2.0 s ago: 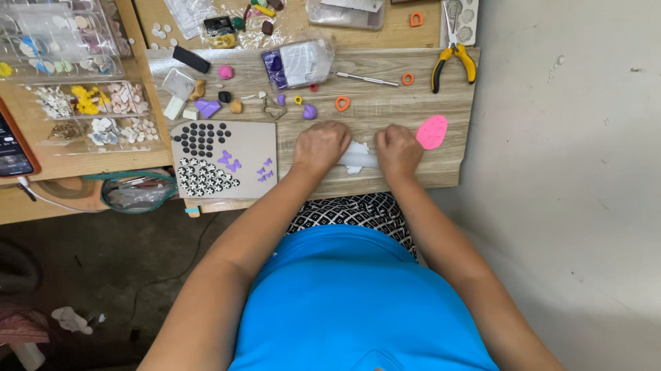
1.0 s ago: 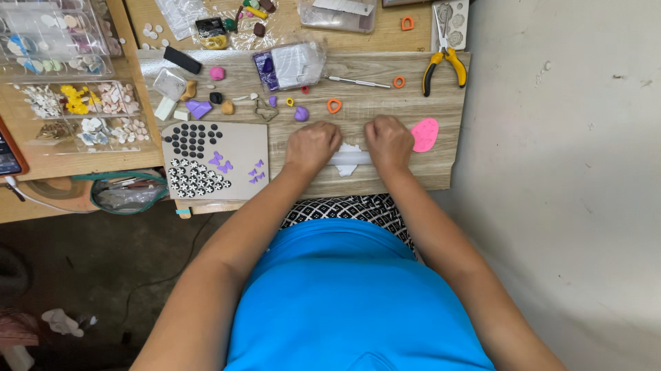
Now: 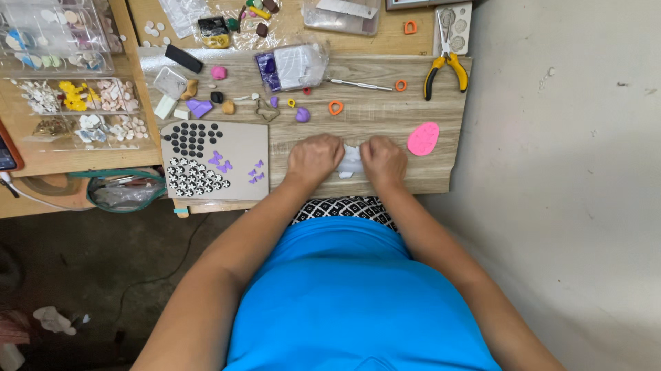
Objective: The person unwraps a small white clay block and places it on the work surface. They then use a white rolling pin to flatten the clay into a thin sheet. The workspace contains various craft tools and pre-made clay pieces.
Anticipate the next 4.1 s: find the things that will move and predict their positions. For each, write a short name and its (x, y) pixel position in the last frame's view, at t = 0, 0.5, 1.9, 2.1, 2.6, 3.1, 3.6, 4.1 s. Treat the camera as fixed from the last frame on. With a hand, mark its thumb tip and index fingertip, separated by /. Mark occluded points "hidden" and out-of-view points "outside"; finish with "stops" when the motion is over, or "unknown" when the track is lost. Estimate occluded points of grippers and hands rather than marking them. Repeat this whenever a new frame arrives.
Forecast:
translucent white rolling pin: (348, 165) (348, 160) (349, 161) (347, 159) (349, 160) (351, 167) (348, 164) (345, 178)
left hand: (343, 144)/(333, 152) (346, 131)/(337, 139) (347, 135)/(338, 143) (343, 135)/(333, 144) (346, 136)/(336, 143) (343, 150)/(333, 157) (335, 151)/(322, 148) (338, 159)/(326, 161)
right hand: (366, 143)/(372, 154) (368, 126)/(375, 137) (369, 131)/(374, 143) (369, 131)/(373, 144) (368, 133)/(372, 145) (381, 148)/(384, 164) (368, 152)/(377, 159) (365, 165)/(377, 174)

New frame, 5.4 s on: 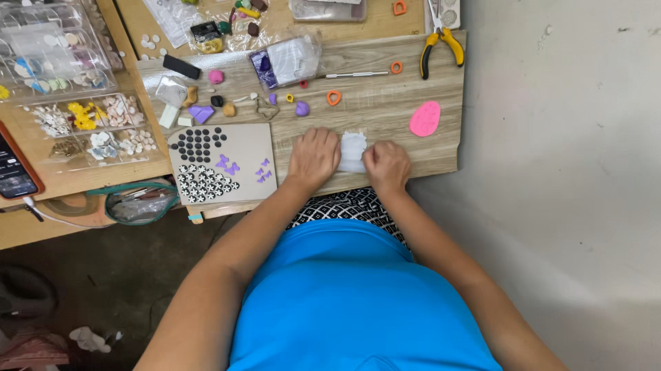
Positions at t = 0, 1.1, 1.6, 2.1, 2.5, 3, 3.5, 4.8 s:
translucent white rolling pin: (349, 165) (350, 156) (352, 158) (352, 149) (350, 148) (352, 153) (351, 150) (349, 147)
left hand: (340, 146)/(333, 143) (343, 135)/(336, 132) (345, 134)/(338, 131) (343, 118)/(336, 117) (343, 119)/(336, 119) (346, 135)/(338, 131) (348, 127)/(340, 125) (344, 121)/(338, 119)
right hand: (370, 148)/(377, 161) (371, 137)/(376, 149) (374, 134)/(380, 145) (376, 121)/(383, 134) (375, 122)/(382, 133) (371, 134)/(379, 146) (371, 126)/(378, 136) (368, 124)/(376, 135)

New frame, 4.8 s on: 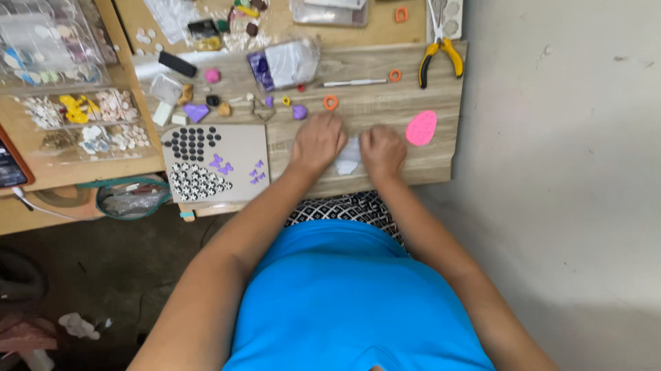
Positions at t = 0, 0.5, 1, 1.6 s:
translucent white rolling pin: (346, 154) (346, 151) (343, 160) (341, 168)
left hand: (343, 127)/(336, 125) (345, 129)/(338, 130) (341, 143)/(333, 144) (320, 166)/(318, 157)
right hand: (367, 132)/(374, 142) (365, 133)/(372, 143) (366, 151)/(370, 165) (367, 174)/(368, 166)

